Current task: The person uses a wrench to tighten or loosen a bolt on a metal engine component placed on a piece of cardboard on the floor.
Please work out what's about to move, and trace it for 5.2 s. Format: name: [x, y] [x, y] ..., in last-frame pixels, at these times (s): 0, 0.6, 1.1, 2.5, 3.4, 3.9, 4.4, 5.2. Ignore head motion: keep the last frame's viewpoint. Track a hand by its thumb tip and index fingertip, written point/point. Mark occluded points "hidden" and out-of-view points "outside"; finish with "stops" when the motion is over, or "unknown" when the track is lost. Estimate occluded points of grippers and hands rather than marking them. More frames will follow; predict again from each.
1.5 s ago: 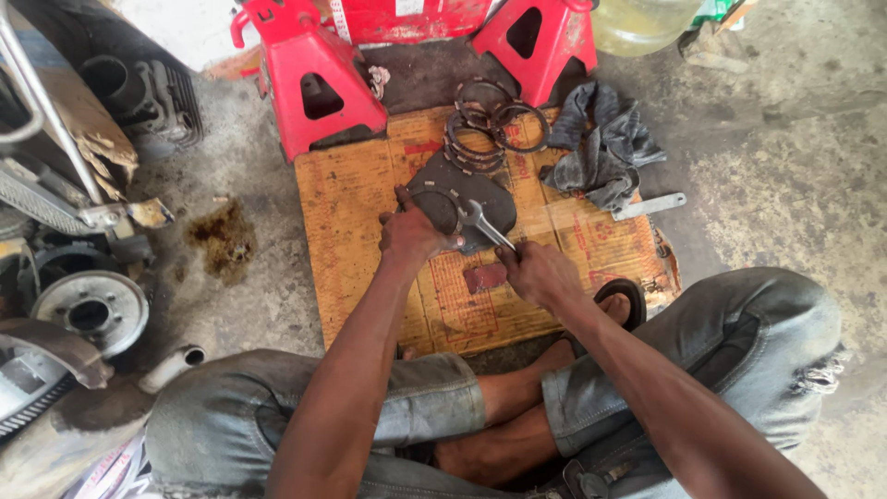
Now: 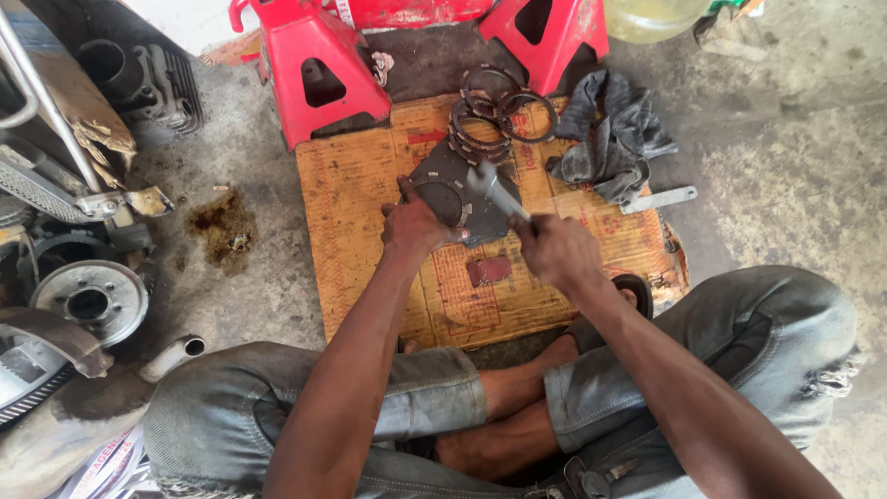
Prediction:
silver open-end wrench: [507, 202] [512, 200] [502, 213] [500, 211] [511, 183] [535, 132] [503, 196] [495, 219]
left hand: [468, 239]/[392, 176] [466, 236]/[392, 171] [467, 235]/[391, 172] [460, 235]/[396, 157] [450, 233]/[394, 161] stops
right hand: [515, 221]/[533, 246] [516, 220]/[530, 245] [508, 230]/[525, 249] [509, 231]/[521, 241] [533, 199]/[544, 214] [551, 162]/[546, 194] [530, 227]/[522, 223] [513, 236]/[524, 253]

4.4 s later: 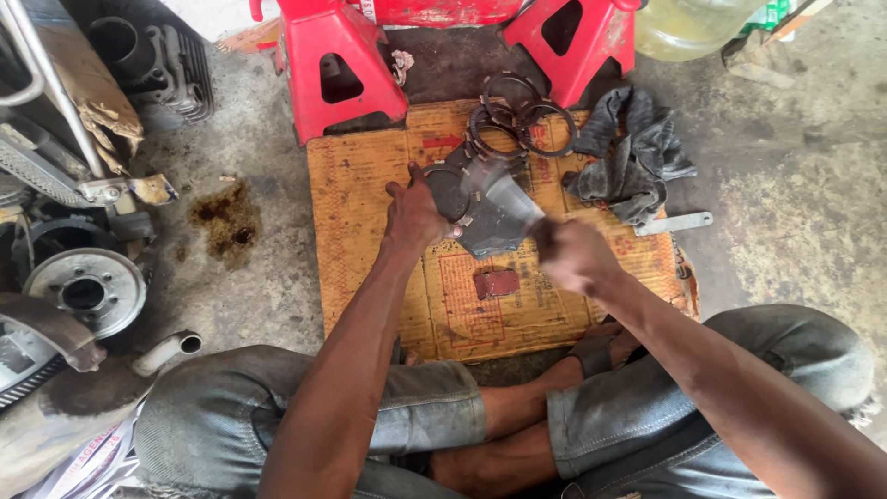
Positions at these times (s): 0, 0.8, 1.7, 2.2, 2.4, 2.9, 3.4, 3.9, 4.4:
silver open-end wrench: [518, 204] [508, 226] [519, 208] [513, 208] [511, 223] [524, 192] [510, 223] [522, 199] [509, 217]
right hand: [544, 238]/[536, 233] [526, 245]/[535, 262] [528, 234]/[535, 243] [532, 230]/[540, 257] [522, 241]/[533, 264] [534, 215]/[539, 238] [524, 239]/[536, 253] [532, 223]/[538, 245] [521, 233]/[534, 261]

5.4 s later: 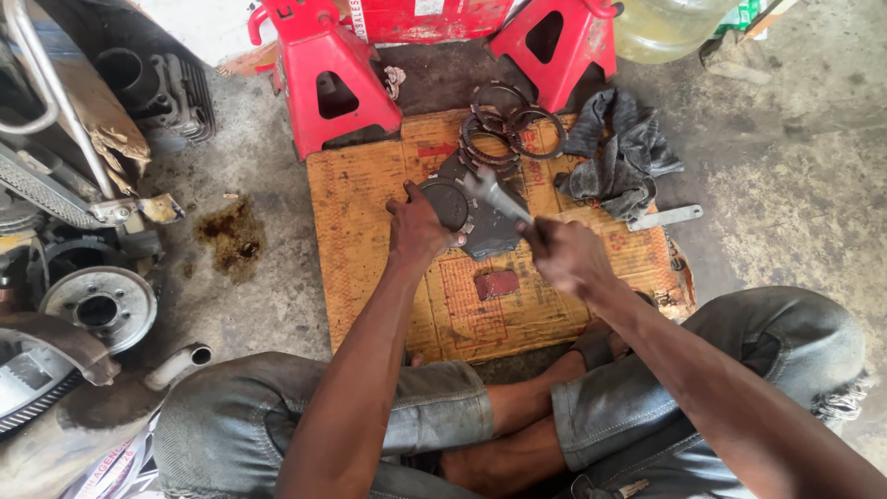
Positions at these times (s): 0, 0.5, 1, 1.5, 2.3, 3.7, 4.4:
silver open-end wrench: [511, 208] [504, 237] [518, 210] [507, 229] [510, 233] [514, 209] [508, 232]
left hand: [463, 242]/[397, 183] [466, 242]/[405, 193] stops
right hand: [522, 228]/[535, 251] [509, 246]/[528, 265] [529, 231]/[537, 257] [519, 244]/[531, 269] [516, 246]/[538, 274] [522, 234]/[533, 252] [516, 248]/[531, 266]

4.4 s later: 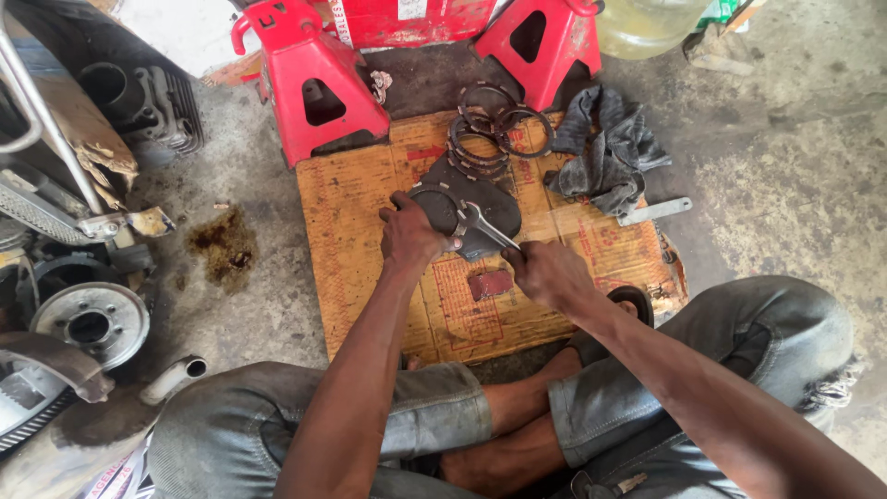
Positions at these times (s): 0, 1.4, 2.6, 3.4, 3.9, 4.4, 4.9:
silver open-end wrench: [496, 233] [496, 231] [501, 216] [505, 204] [489, 249] [500, 220] [491, 235]
right hand: [504, 249]/[521, 266] [508, 249]/[526, 272] [514, 239]/[529, 263] [524, 236]/[515, 247] [504, 264]/[513, 277] [513, 248]/[521, 266] [502, 252]/[515, 270]

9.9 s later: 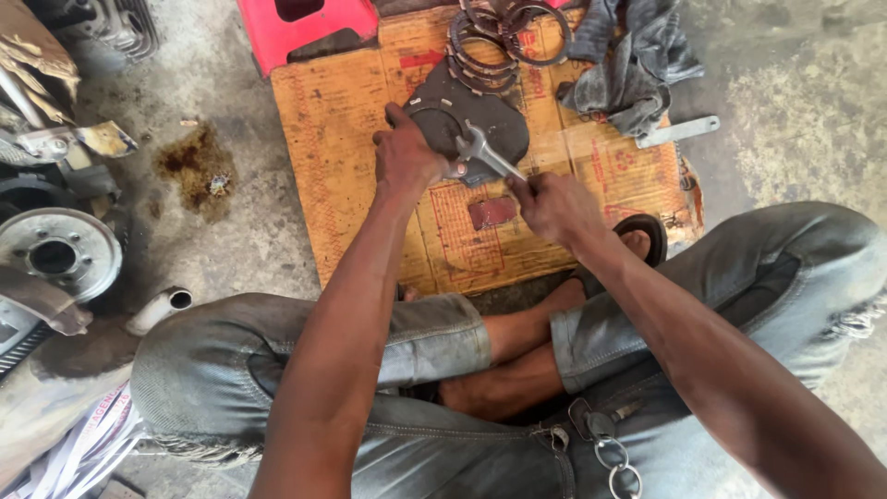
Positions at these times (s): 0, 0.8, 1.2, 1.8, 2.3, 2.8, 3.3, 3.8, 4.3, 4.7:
silver open-end wrench: [500, 164] [501, 149] [496, 163] [497, 166] [500, 155] [495, 161] [495, 142] [493, 168] [498, 144] [492, 165]
dark toothed clutch plate ring: [435, 134] [430, 139] [432, 137] [429, 138] [425, 140] [413, 158] [425, 156] stops
left hand: [463, 171]/[390, 115] [459, 173]/[390, 122] [460, 173]/[386, 117] [459, 172]/[383, 116] [456, 185]/[378, 109] [450, 196]/[371, 121] [455, 199]/[387, 117] stops
right hand: [506, 177]/[526, 201] [510, 167]/[528, 195] [503, 177]/[527, 202] [503, 184]/[521, 210] [507, 174]/[524, 197] [502, 178]/[516, 195] [511, 174]/[515, 187] [500, 181]/[511, 200] [509, 171]/[520, 204] [498, 182]/[506, 202]

